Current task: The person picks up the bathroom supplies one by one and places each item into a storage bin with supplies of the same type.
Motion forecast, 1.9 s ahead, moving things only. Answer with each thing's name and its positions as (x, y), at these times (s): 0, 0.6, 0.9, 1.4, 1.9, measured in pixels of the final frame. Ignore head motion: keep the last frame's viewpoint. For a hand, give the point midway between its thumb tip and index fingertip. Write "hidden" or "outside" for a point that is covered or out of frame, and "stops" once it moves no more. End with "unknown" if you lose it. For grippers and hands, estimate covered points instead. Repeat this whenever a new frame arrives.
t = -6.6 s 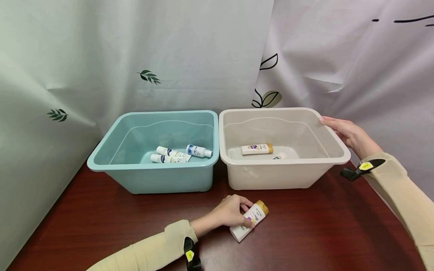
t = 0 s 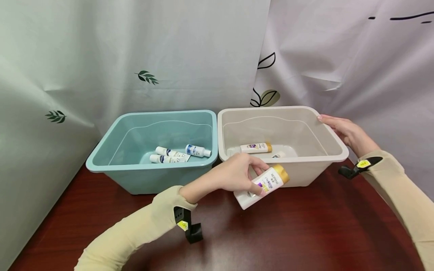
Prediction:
white shampoo bottle with gold cap: (262, 187) (263, 184) (264, 181) (265, 177) (266, 173)
left hand: (266, 184) (267, 181) (268, 179) (268, 173) (270, 170)

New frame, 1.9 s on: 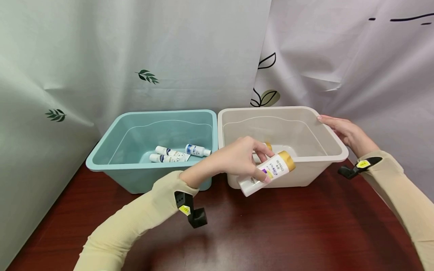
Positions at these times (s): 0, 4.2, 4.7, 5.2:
white shampoo bottle with gold cap: (267, 173) (269, 143) (269, 141) (266, 138)
left hand: (270, 170) (272, 140) (272, 140) (268, 139)

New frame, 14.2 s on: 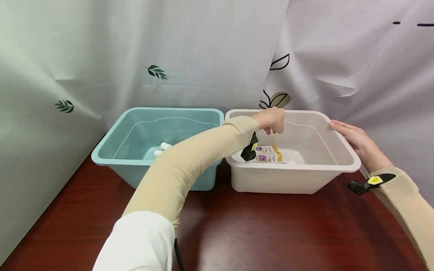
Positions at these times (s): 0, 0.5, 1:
left hand: (277, 129) (276, 126) (267, 122)

